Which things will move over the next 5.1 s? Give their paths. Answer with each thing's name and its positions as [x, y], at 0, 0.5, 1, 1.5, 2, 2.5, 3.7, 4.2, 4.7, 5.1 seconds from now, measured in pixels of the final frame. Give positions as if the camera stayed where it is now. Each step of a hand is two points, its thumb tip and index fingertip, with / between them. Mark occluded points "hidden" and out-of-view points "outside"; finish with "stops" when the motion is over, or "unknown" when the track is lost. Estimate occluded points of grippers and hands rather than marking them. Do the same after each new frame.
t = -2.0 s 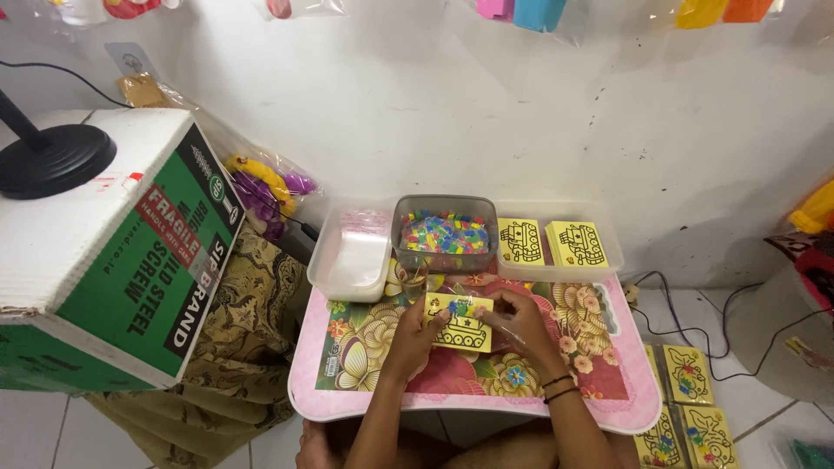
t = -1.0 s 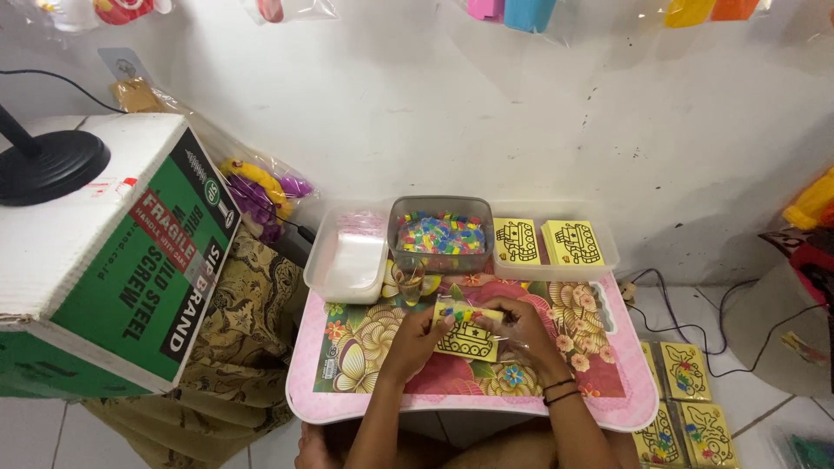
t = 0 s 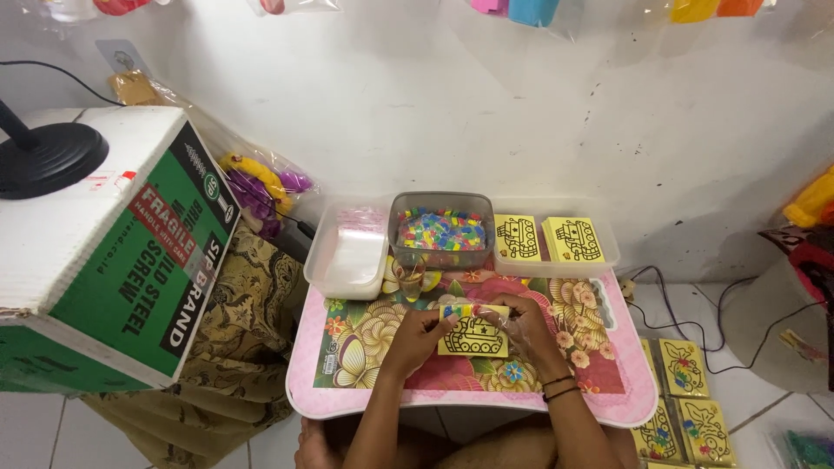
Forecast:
clear packet with yellow tank picture card and colored pieces: [473, 331] [466, 317] [460, 310] [450, 315] [450, 324] [449, 326] [464, 313] stops
thin wooden stick: hidden hidden hidden hidden hidden hidden [468, 276] [546, 304] [539, 304] [529, 306]
left hand: [450, 317]/[448, 340] [438, 304]/[449, 325] [435, 302]/[444, 318] [436, 301]/[444, 321] [433, 305]/[448, 311] [434, 304]/[442, 326] [437, 305]/[449, 319] stops
right hand: [476, 314]/[482, 318] [531, 282]/[509, 293] [548, 283]/[540, 270] [456, 291]/[443, 273] [422, 290]/[419, 282] [422, 287]/[414, 274] [484, 276]/[482, 268] [554, 290]/[556, 288] [545, 298]/[543, 292] [542, 301]/[541, 295]

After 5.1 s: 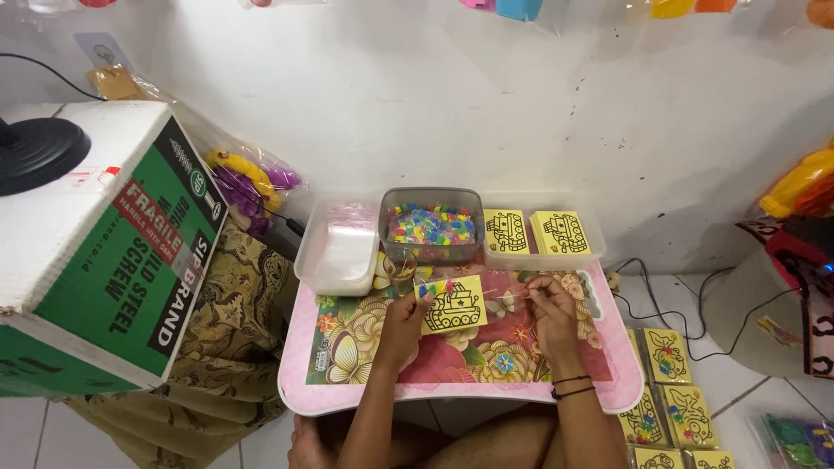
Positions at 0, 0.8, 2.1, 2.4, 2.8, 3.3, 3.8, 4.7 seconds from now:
left hand: [426, 294]/[438, 309] [430, 299]/[443, 305] [454, 332]/[443, 286] [455, 332]/[441, 287] [453, 324]/[440, 285] [454, 327]/[439, 285] [451, 323]/[440, 285] [450, 316]/[438, 281]
right hand: [531, 291]/[530, 285] [497, 318]/[499, 308] [486, 328]/[488, 322] [481, 331]/[484, 321] [476, 334]/[476, 325] [473, 332]/[473, 311] [473, 337]/[475, 299] [476, 319]/[475, 301]

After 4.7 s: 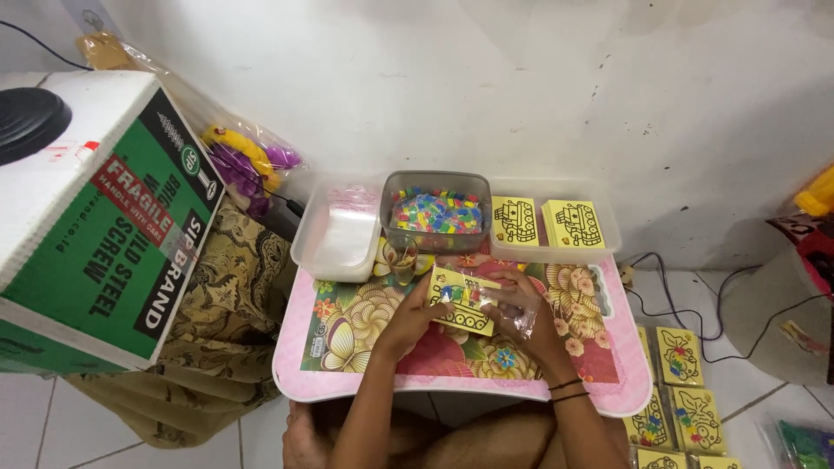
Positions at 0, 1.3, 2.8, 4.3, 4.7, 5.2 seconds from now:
clear packet with yellow tank picture card and colored pieces: [464, 301] [463, 304] [496, 290] [476, 333] stops
left hand: [451, 306]/[441, 270] [454, 302]/[437, 271] [457, 307]/[461, 316] [451, 301]/[443, 270] [450, 295]/[449, 285] [454, 297]/[453, 285]
right hand: [478, 311]/[477, 292] [477, 321]/[474, 296] [533, 282]/[577, 257] [496, 304]/[512, 262] [495, 308]/[497, 284] [498, 305]/[502, 284]

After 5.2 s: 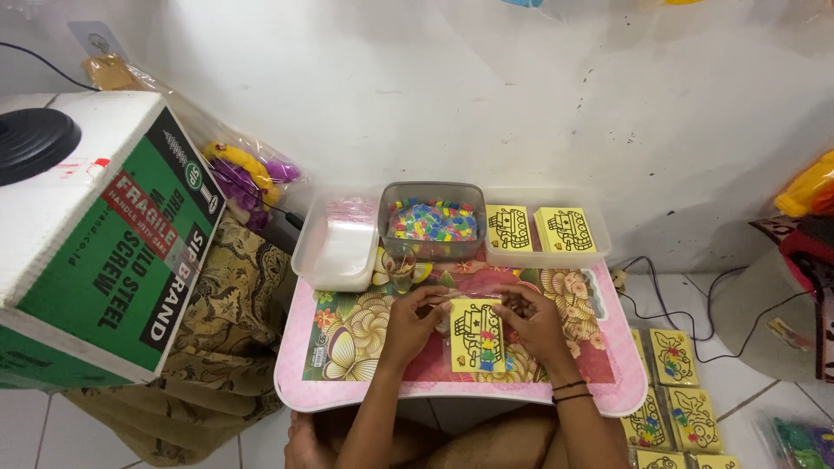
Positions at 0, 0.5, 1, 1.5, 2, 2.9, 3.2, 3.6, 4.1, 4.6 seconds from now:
left hand: [450, 303]/[449, 291] [447, 298]/[448, 300] [445, 296]/[448, 308] [443, 297]/[450, 307] [442, 298]/[449, 306] [442, 301]/[451, 307] [444, 304]/[451, 309] [443, 300]/[453, 307] [444, 301]/[450, 308] [444, 304]/[449, 314]
right hand: [493, 310]/[497, 289] [494, 309]/[494, 300] [493, 309]/[495, 307] [496, 305]/[497, 313] [500, 302]/[496, 313] [497, 307]/[496, 317] [499, 305]/[499, 321] [508, 296]/[507, 315] stops

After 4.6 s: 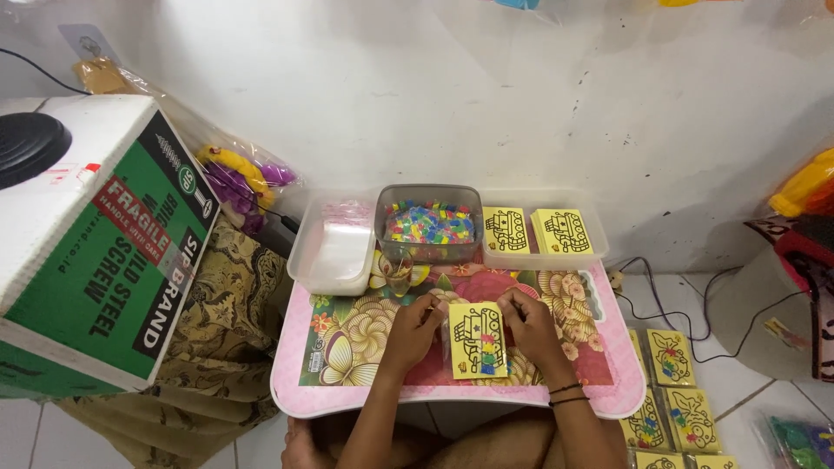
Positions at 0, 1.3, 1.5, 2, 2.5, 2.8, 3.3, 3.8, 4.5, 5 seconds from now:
clear packet with yellow tank picture card and colored pieces: [477, 340] [478, 331] [481, 326] [473, 332] [516, 342] [596, 371] [727, 426] [670, 386] [641, 349] [634, 353]
left hand: [440, 307]/[445, 317] [438, 312]/[441, 299] [442, 320]/[440, 301] [442, 319]/[437, 315] [443, 316]/[437, 311] [444, 313]/[435, 310] [447, 320]/[439, 320] [438, 318]/[430, 320] [430, 314]/[421, 313] [438, 314]/[432, 312]
right hand: [502, 300]/[498, 314] [499, 308]/[503, 284] [499, 304]/[501, 296] [492, 318]/[494, 296] [541, 340]/[532, 327] [621, 375]/[609, 362] [751, 431]/[749, 412] [683, 379]/[676, 369] [653, 344]/[646, 337] [664, 293]/[655, 285]

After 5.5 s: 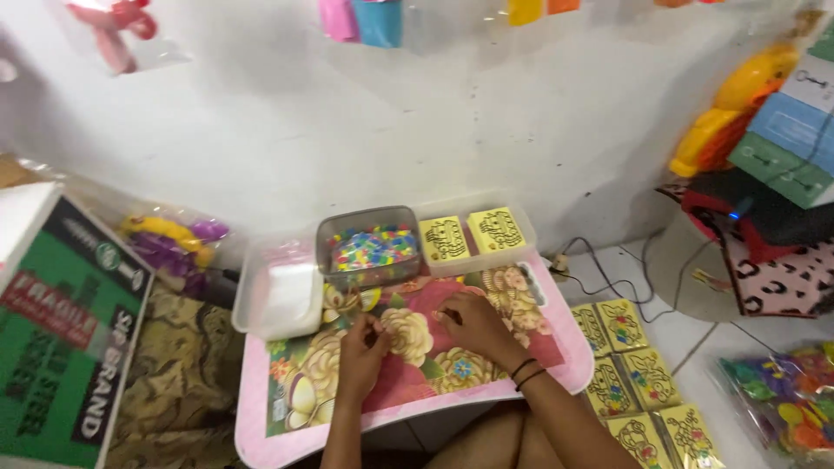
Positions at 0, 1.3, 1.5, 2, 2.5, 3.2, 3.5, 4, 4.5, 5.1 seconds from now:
empty clear plastic bag: hidden hidden [299, 279] [298, 277] [333, 266] [436, 314] [427, 302] [423, 308] [417, 315] [416, 308]
left hand: [390, 336]/[382, 335] [295, 284]/[289, 284] [304, 297]/[293, 298] [299, 294]/[295, 291] [323, 267]/[317, 270] [446, 331]/[421, 320] [420, 314]/[414, 294] [415, 331]/[413, 330] [402, 324]/[396, 321] [398, 318]/[391, 296]
right hand: [441, 318]/[442, 317] [419, 306]/[435, 320] [419, 305]/[434, 319] [422, 305]/[432, 316] [429, 293]/[433, 312] [441, 297]/[438, 299] [442, 297]/[439, 295] [445, 289]/[448, 275] [449, 284]/[451, 287] [447, 279]/[431, 292]

